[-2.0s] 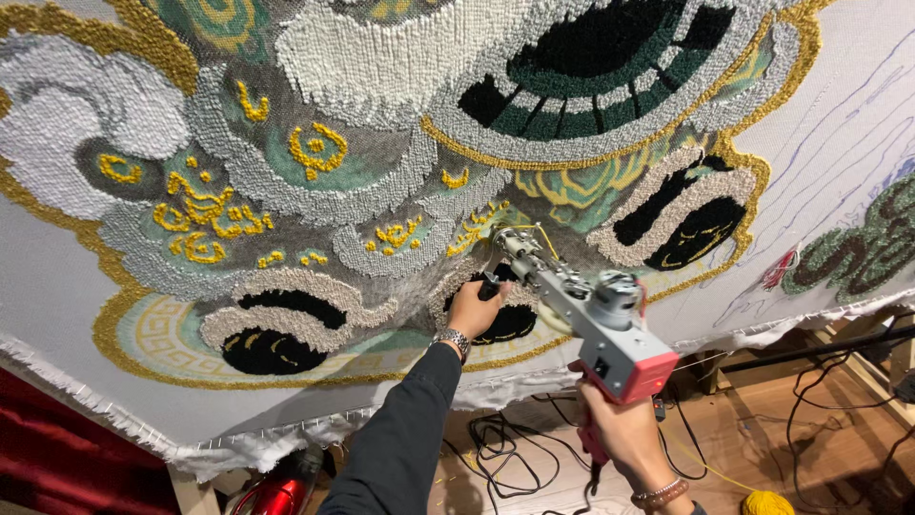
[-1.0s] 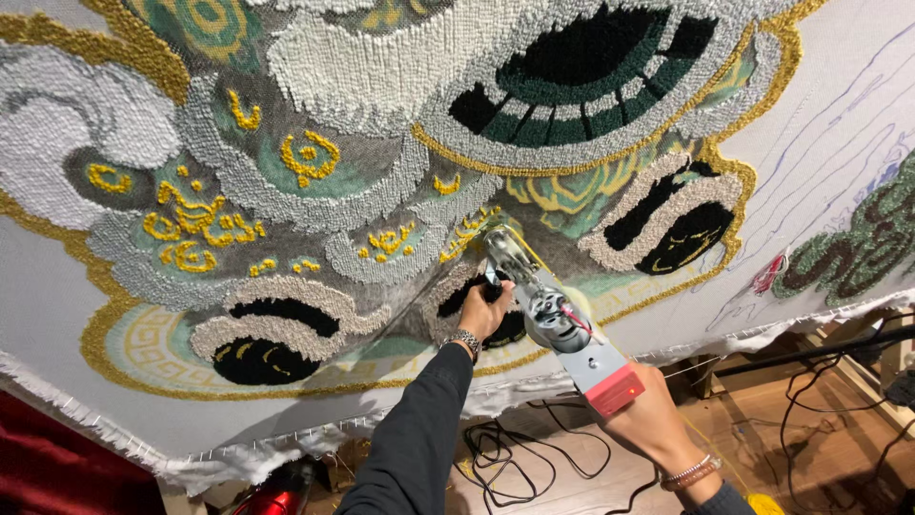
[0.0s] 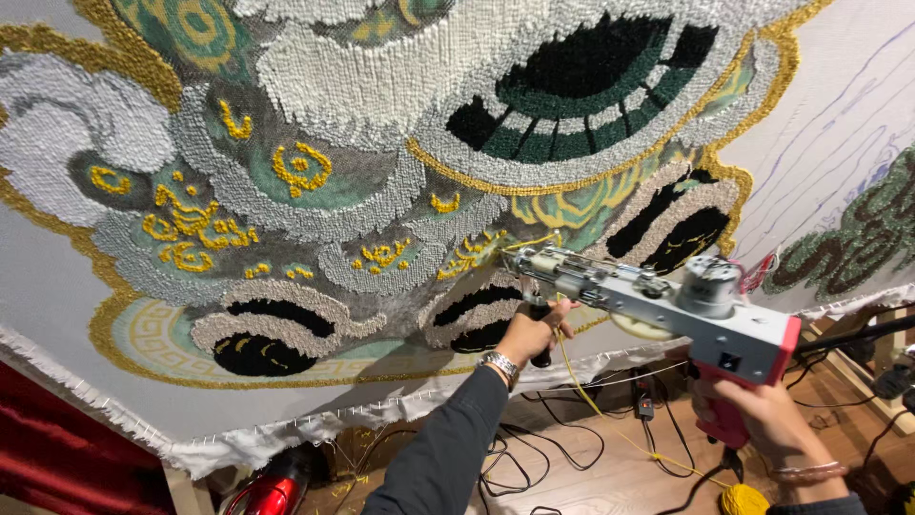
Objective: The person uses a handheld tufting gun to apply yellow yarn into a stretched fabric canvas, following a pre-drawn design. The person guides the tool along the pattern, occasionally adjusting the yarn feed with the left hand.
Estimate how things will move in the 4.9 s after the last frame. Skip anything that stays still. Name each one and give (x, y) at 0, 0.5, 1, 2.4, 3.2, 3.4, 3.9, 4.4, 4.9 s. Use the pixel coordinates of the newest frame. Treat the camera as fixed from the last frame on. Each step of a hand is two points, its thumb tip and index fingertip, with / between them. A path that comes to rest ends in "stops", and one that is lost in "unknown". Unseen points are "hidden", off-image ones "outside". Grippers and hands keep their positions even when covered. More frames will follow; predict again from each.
grey and pink tufting gun threaded with yellow yarn: (679, 318) (758, 263) (570, 224) (518, 379) (522, 380) (541, 376) (642, 324) (684, 344) (635, 352)
left hand: (569, 302)/(576, 312) (601, 278)/(616, 283) (443, 262)/(451, 277) (421, 352)/(417, 346) (426, 347)/(425, 348) (440, 347)/(439, 351) (517, 324)/(509, 293) (462, 253)/(478, 239) (459, 254)/(481, 238)
right hand: (711, 382)/(699, 367) (671, 360)/(636, 305) (762, 222)/(757, 243) (497, 281)/(503, 278) (526, 305)/(530, 293) (563, 339)/(550, 331) (658, 368)/(647, 369) (689, 386)/(681, 390) (645, 390)/(642, 398)

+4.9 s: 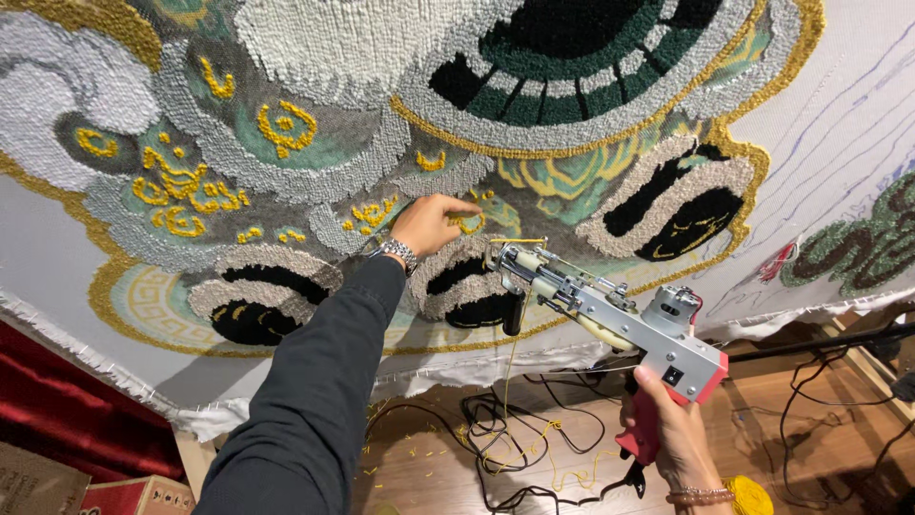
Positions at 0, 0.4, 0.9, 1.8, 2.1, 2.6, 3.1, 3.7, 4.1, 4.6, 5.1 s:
grey and pink tufting gun threaded with yellow yarn: (632, 332) (636, 330) (635, 334) (641, 338) (631, 334) (627, 329) (627, 320) (615, 311) (601, 307) (567, 310) (577, 303)
left hand: (452, 227)/(476, 210) (465, 229)/(472, 218) (473, 218)/(473, 220) (533, 326)/(522, 315) (539, 323)/(531, 313) (535, 324)/(526, 327) (523, 324)/(526, 323) (514, 310)/(516, 317) (517, 300)/(515, 306) (475, 277)/(463, 281) (466, 285)/(458, 278)
right hand: (640, 372)/(637, 380) (642, 375)/(639, 383) (641, 377)/(631, 382) (652, 387)/(636, 395) (641, 382)/(628, 389) (636, 374)/(624, 380) (635, 365)/(622, 370) (619, 356)/(611, 360) (592, 351)/(582, 362) (539, 361)/(537, 363) (553, 364)/(542, 356)

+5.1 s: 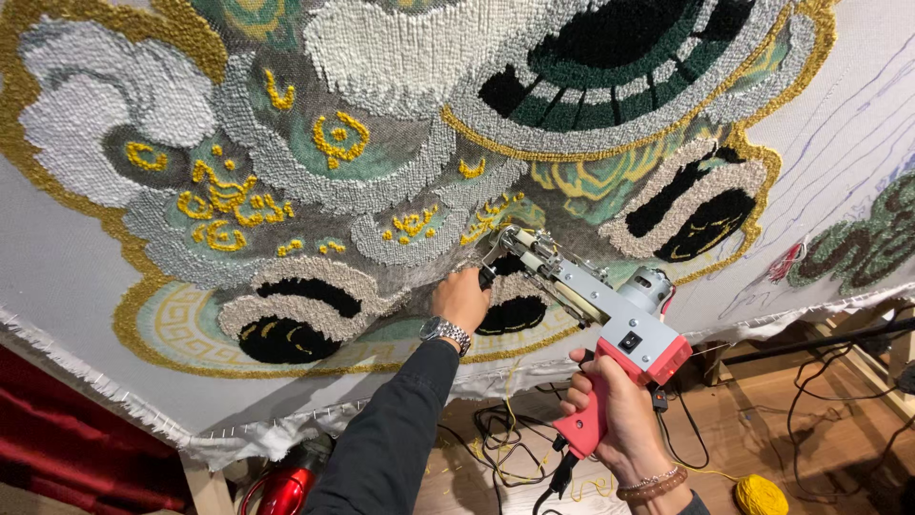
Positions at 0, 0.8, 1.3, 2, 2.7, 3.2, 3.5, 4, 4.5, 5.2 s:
grey and pink tufting gun threaded with yellow yarn: (603, 303) (612, 309) (631, 319) (679, 336) (682, 337) (657, 323) (650, 317) (642, 313) (637, 312) (625, 304)
left hand: (488, 290)/(478, 284) (495, 290)/(487, 284) (542, 300)/(536, 288) (569, 316)/(568, 311) (511, 307)/(511, 268) (490, 232)/(504, 219) (490, 233)/(504, 220) (495, 235)/(506, 219) (495, 238)/(504, 221) (540, 297)/(522, 284)
right hand: (589, 363)/(576, 357) (598, 370)/(581, 360) (629, 385)/(610, 375) (693, 407)/(658, 390) (695, 411)/(661, 396) (665, 396)/(635, 381) (658, 389)/(628, 375) (648, 385)/(620, 372) (644, 385)/(618, 371) (628, 370)/(602, 358)

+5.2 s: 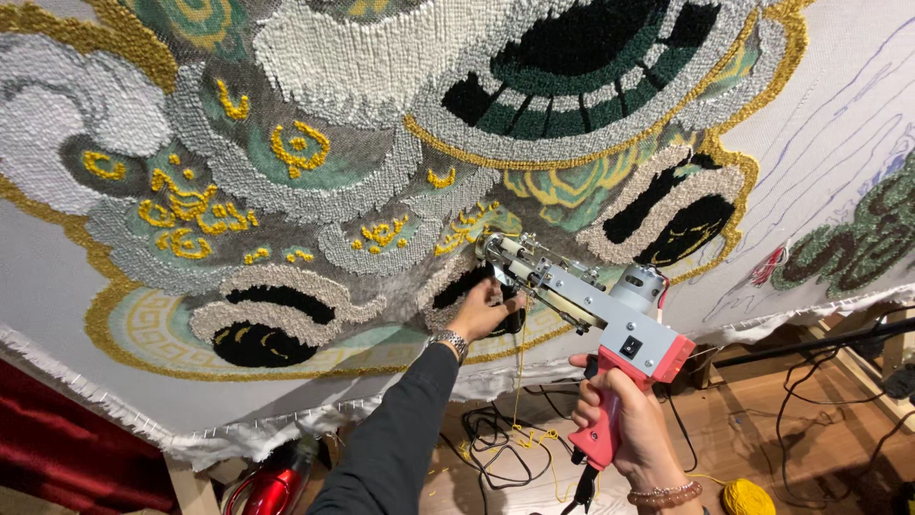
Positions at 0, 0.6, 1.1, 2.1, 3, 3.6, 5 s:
grey and pink tufting gun threaded with yellow yarn: (603, 309) (584, 312) (581, 309) (581, 316) (573, 322) (561, 320) (558, 326)
left hand: (521, 300)/(504, 287) (478, 289)/(469, 291) (478, 288)/(468, 294) (483, 285)/(473, 288) (483, 284)/(473, 290) (488, 282)/(477, 287) (503, 282)/(494, 285)
right hand: (599, 377)/(576, 363) (572, 372)/(557, 366) (571, 376)/(556, 366) (569, 381)/(557, 367) (564, 391)/(564, 381) (571, 389)/(576, 361) (595, 396)/(592, 368)

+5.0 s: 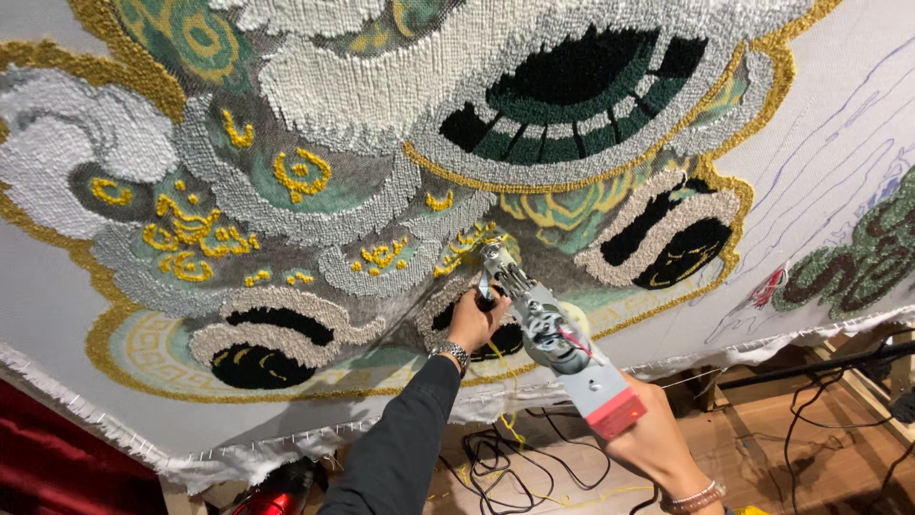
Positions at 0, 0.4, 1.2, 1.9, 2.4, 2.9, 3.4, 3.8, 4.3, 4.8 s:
grey and pink tufting gun threaded with yellow yarn: (560, 343) (651, 348) (670, 351) (680, 366) (676, 370) (670, 373) (656, 362) (665, 342) (662, 347) (658, 340)
left hand: (507, 299)/(498, 302) (551, 317)/(541, 316) (544, 301)/(543, 287) (498, 286)/(502, 289) (489, 287)/(475, 260) (483, 282)/(466, 247) (533, 343)/(527, 307) (558, 338)/(562, 340) (552, 358)/(549, 362) (552, 358)/(544, 366)
right hand: (597, 413)/(595, 386) (673, 422)/(656, 407) (672, 435)/(664, 442) (688, 451)/(664, 421) (685, 458)/(656, 420) (684, 459)/(654, 419) (682, 442)/(641, 411) (693, 418)/(652, 394) (688, 420)/(651, 397) (685, 415)/(646, 394)

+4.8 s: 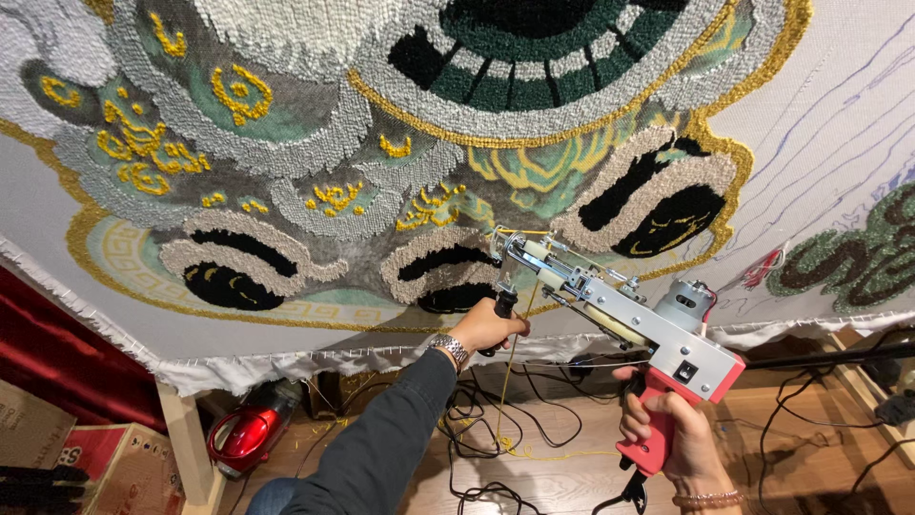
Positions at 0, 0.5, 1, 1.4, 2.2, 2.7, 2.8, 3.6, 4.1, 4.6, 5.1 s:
grey and pink tufting gun threaded with yellow yarn: (643, 320) (636, 321) (613, 310) (580, 312) (567, 314) (561, 313) (559, 313) (620, 316) (672, 342) (654, 340) (644, 333)
left hand: (528, 327)/(521, 334) (530, 322)/(528, 327) (518, 297)/(510, 301) (501, 276)/(485, 287) (487, 265)/(475, 275) (493, 261)/(483, 271) (493, 264)/(483, 266) (546, 288)/(541, 275) (551, 316)/(548, 320) (535, 323)/(538, 329) (535, 317)/(528, 325)
right hand: (654, 403)/(620, 375) (644, 403)/(612, 375) (610, 385)/(588, 361) (569, 381)/(566, 364) (547, 383)/(552, 367) (556, 381)/(569, 364) (561, 385)/(572, 379) (618, 392)/(623, 380) (674, 423)/(645, 393) (653, 422)/(627, 394) (643, 411)/(618, 385)

